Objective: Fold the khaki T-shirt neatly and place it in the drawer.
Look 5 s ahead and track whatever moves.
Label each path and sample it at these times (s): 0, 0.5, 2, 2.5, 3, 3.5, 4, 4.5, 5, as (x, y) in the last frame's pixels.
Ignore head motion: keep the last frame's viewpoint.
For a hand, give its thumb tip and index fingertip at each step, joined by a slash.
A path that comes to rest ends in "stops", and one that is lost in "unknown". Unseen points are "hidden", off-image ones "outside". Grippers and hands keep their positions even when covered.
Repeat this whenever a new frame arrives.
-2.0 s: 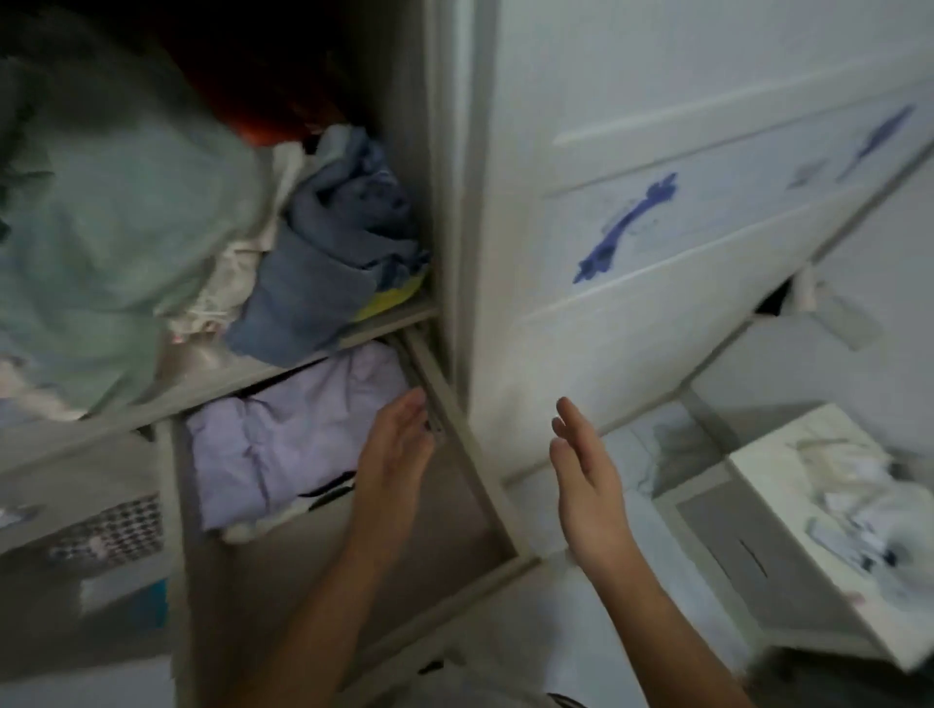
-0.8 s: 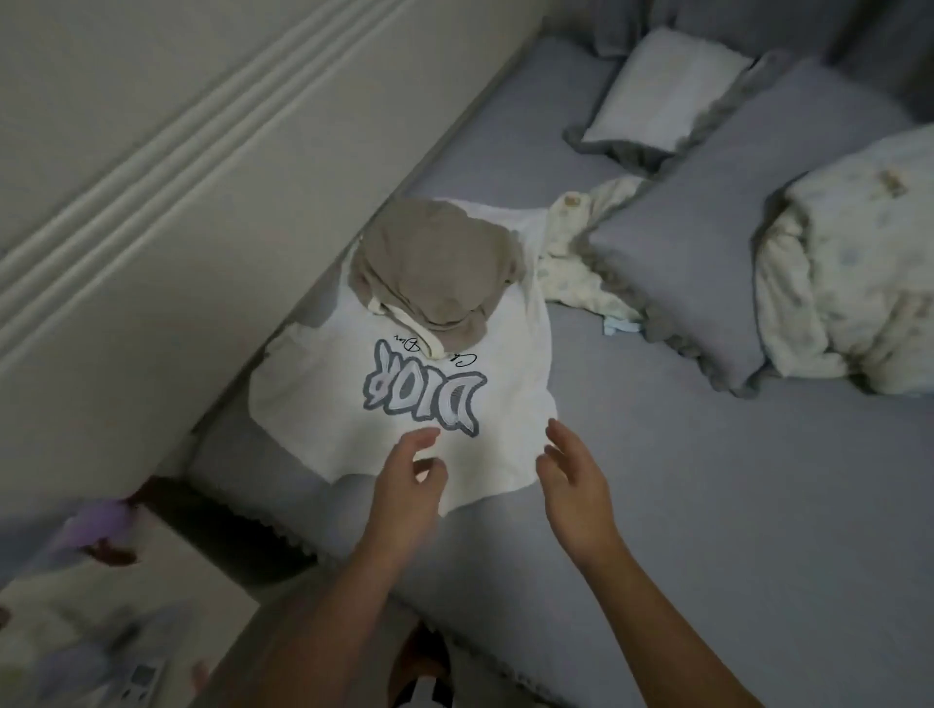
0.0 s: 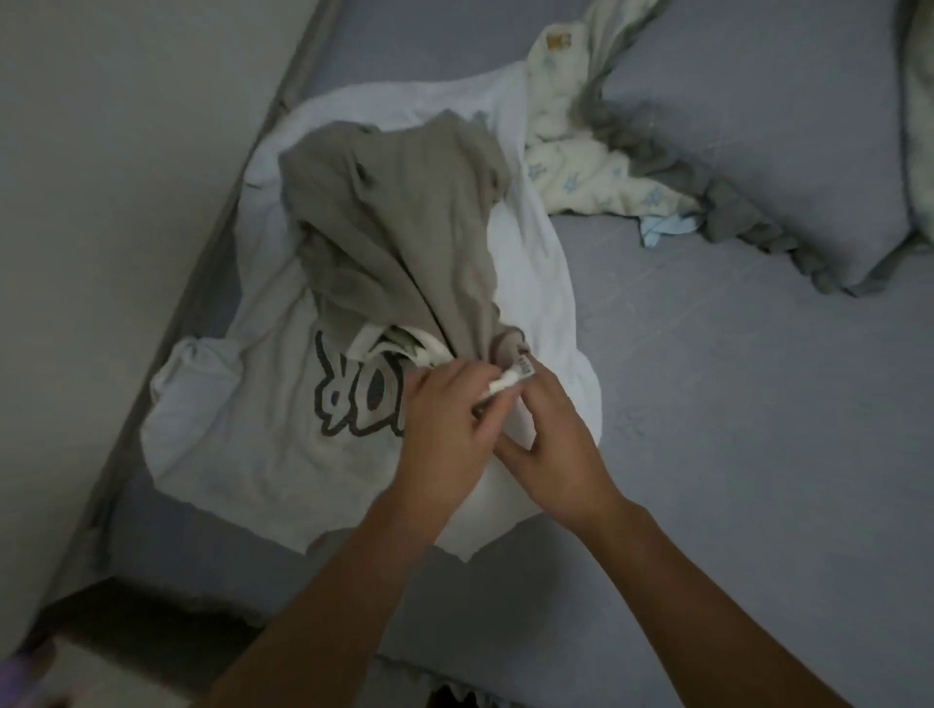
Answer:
khaki T-shirt with white collar: (406, 241) (574, 395) outside outside outside (890, 539) (907, 540) (928, 588) outside
left hand: (506, 383)/(501, 392) (626, 577)/(606, 534) unknown
right hand: (484, 425)/(504, 356) (748, 604)/(773, 627) unknown

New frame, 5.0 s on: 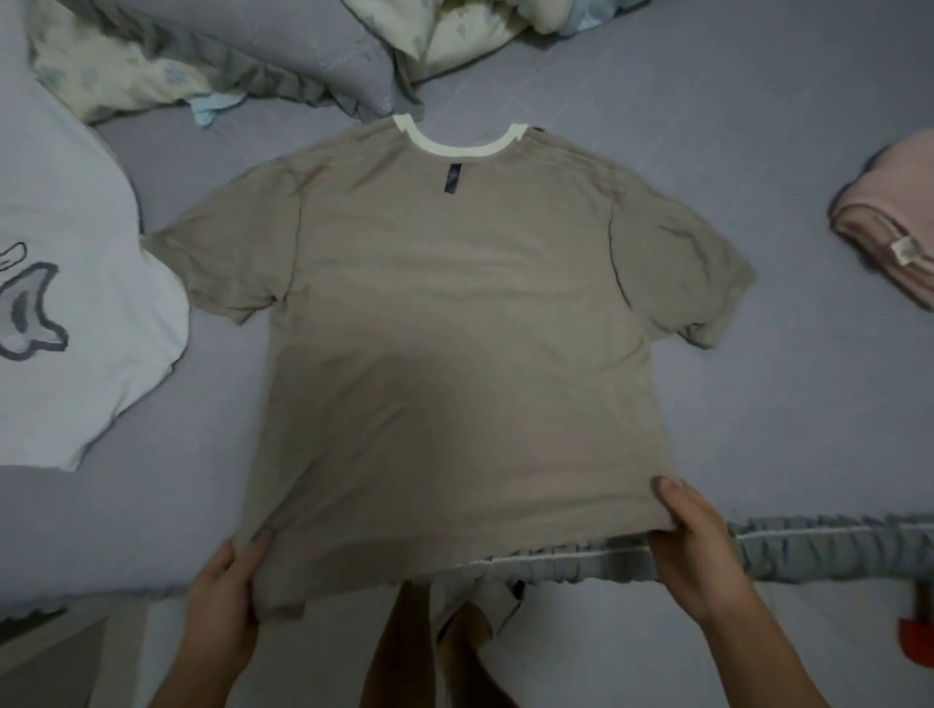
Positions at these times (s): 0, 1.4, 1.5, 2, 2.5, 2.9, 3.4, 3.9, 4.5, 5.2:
khaki T-shirt with white collar: (457, 350) (460, 367) (459, 368) (458, 346) (461, 321) (458, 319) (463, 320) (461, 317) (461, 328) (481, 310)
left hand: (271, 535)/(278, 530) (277, 426)/(274, 436) (260, 434)/(263, 447) (216, 242)/(163, 269) (198, 222)/(168, 198) (393, 189)/(378, 154) (402, 181)/(389, 146) (450, 266)/(438, 227) (539, 340)/(538, 299) (559, 249)/(527, 232)
right hand: (651, 479)/(630, 473) (628, 417)/(628, 427) (645, 429)/(644, 444) (686, 293)/(735, 328) (697, 275)/(752, 266) (516, 193)/(536, 158) (608, 206)/(631, 174) (646, 269)/(672, 235) (712, 286)/(714, 304) (607, 275)/(602, 258)

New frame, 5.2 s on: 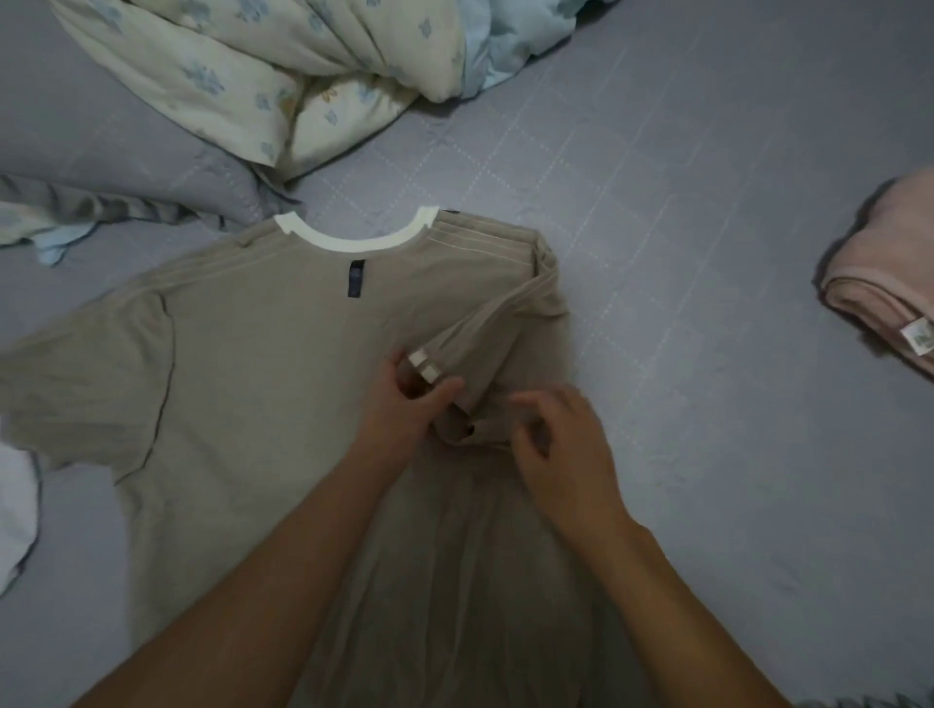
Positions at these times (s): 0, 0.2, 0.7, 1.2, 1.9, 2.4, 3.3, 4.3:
khaki T-shirt with white collar: (358, 489) (359, 483) (377, 468) (378, 469) (344, 474) (312, 478) (279, 500) (345, 482)
left hand: (462, 384)/(430, 354) (470, 362)/(451, 340) (469, 287)/(450, 276) (465, 289)/(446, 274) (282, 358)/(266, 348) (24, 384)/outside (146, 392)/(159, 371) (275, 349)/(262, 296)
right hand: (515, 427)/(509, 400) (535, 425)/(563, 384) (533, 418)/(527, 425) (530, 423)/(539, 439) (428, 416)/(447, 390) (237, 494)/(254, 450) (283, 392)/(288, 404) (371, 445)/(379, 434)

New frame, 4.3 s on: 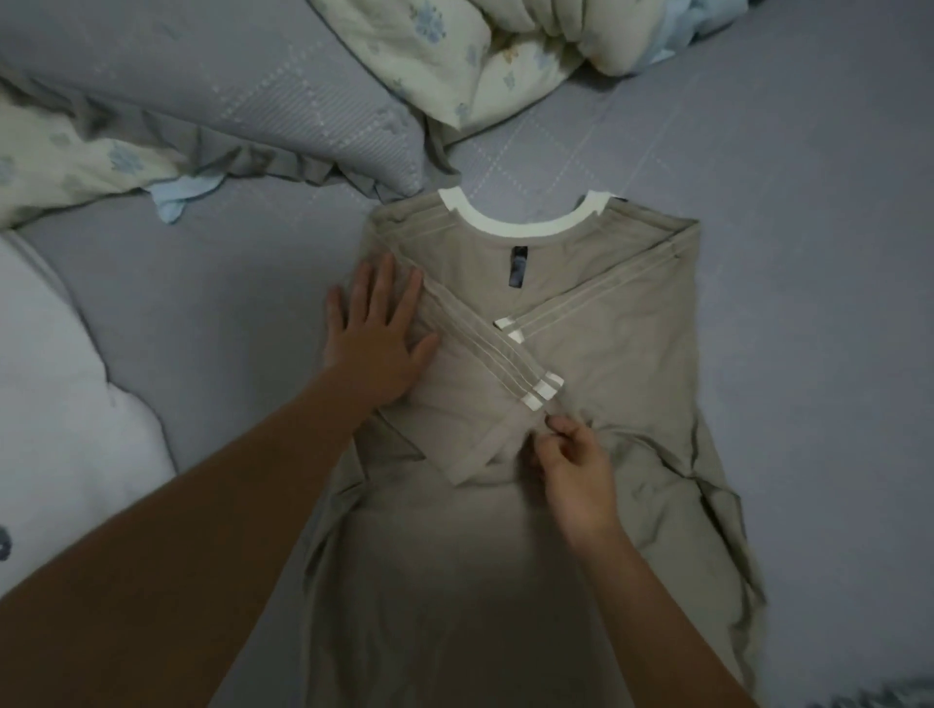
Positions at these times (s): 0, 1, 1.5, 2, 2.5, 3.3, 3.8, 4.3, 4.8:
khaki T-shirt with white collar: (518, 474) (535, 535) (534, 538) (540, 549) (559, 575) (559, 455) (531, 347) (533, 352) (539, 341)
left hand: (433, 332)/(412, 273) outside outside outside outside (293, 461)/(289, 471) (326, 258)/(312, 218) (450, 250)/(442, 228) (409, 215)/(404, 216)
right hand: (541, 437)/(544, 425) outside outside outside outside (852, 436)/(850, 454) (728, 254)/(756, 229) (619, 282)/(619, 267) (650, 299)/(644, 290)

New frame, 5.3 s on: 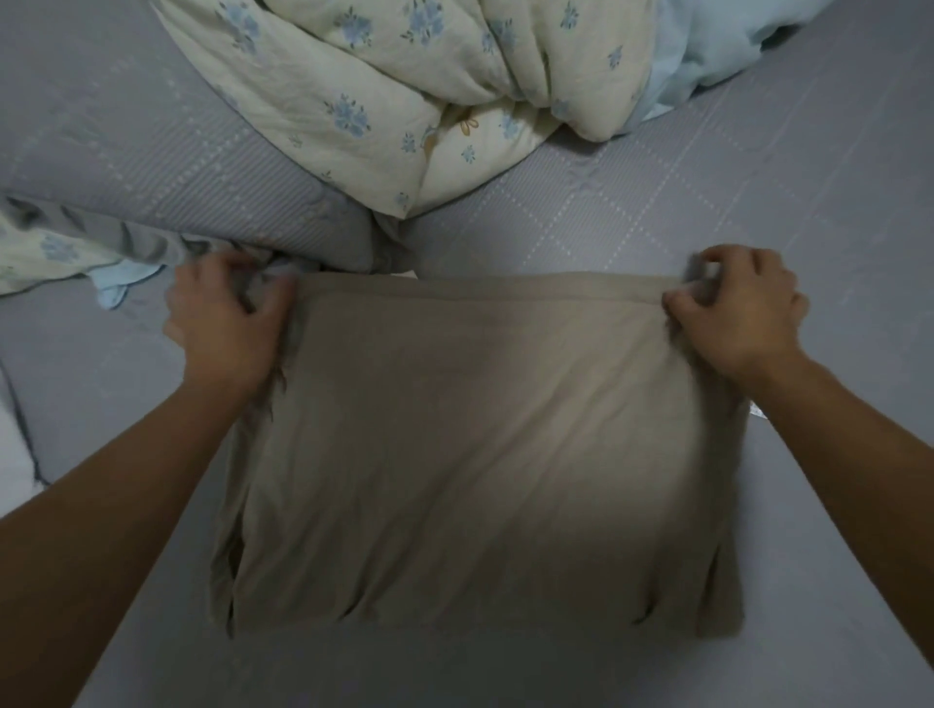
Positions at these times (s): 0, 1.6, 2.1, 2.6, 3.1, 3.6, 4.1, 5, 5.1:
khaki T-shirt with white collar: (489, 453) (474, 455) (494, 525) (555, 659) (537, 605) (564, 613) (546, 696) (544, 684) (541, 685)
left hand: (286, 276)/(252, 270) (265, 513)/(244, 525) outside outside (436, 682)/(404, 610) (382, 644)/(352, 626) outside outside/(416, 682) outside/(362, 658)
right hand: (669, 294)/(701, 265) (739, 538)/(732, 555) (746, 582)/(745, 559) (510, 674)/(520, 587) (676, 413)/(702, 352) outside outside outside outside

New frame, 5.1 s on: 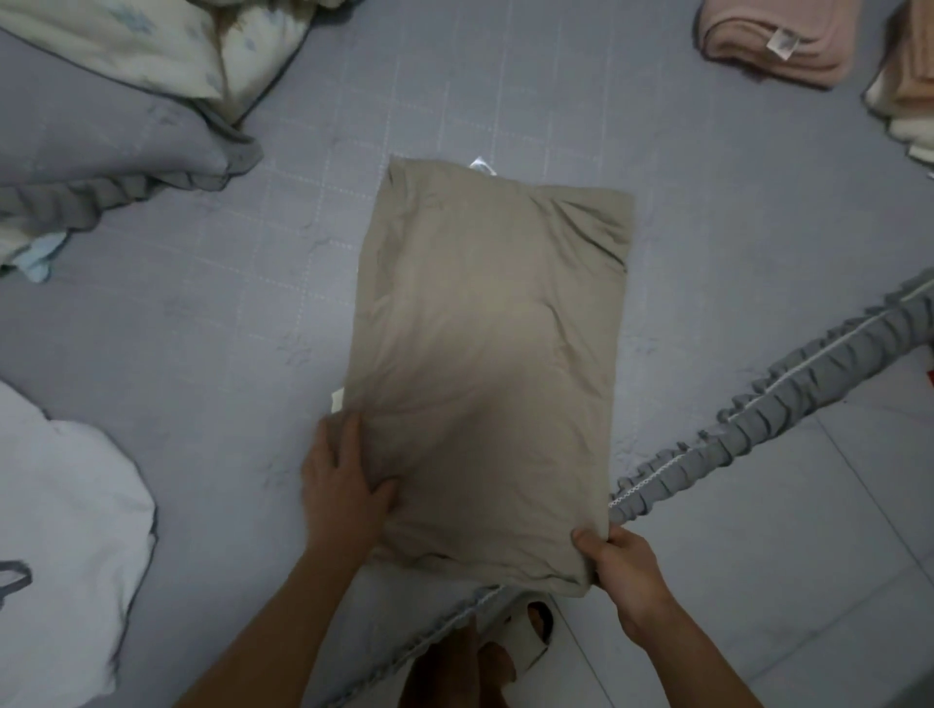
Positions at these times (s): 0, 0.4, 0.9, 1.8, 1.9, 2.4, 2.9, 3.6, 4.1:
khaki T-shirt with white collar: (483, 374) (487, 372) (487, 378) (485, 369) (486, 371) (495, 377) (513, 274) (503, 286) (498, 320)
left hand: (396, 482)/(351, 415) (374, 559)/(368, 552) (376, 540)/(361, 499) (451, 567)/(440, 493) (430, 527)/(431, 490) (370, 528)/(395, 497) (428, 213)/(426, 207) (406, 304)/(396, 307) (402, 267)/(361, 262)
right hand: (575, 532)/(571, 523) (574, 536)/(569, 527) (583, 545)/(577, 534) (590, 531)/(577, 507) (592, 555)/(574, 506) (613, 542)/(601, 523) (646, 222)/(652, 237) (607, 317)/(610, 328) (609, 272)/(613, 279)

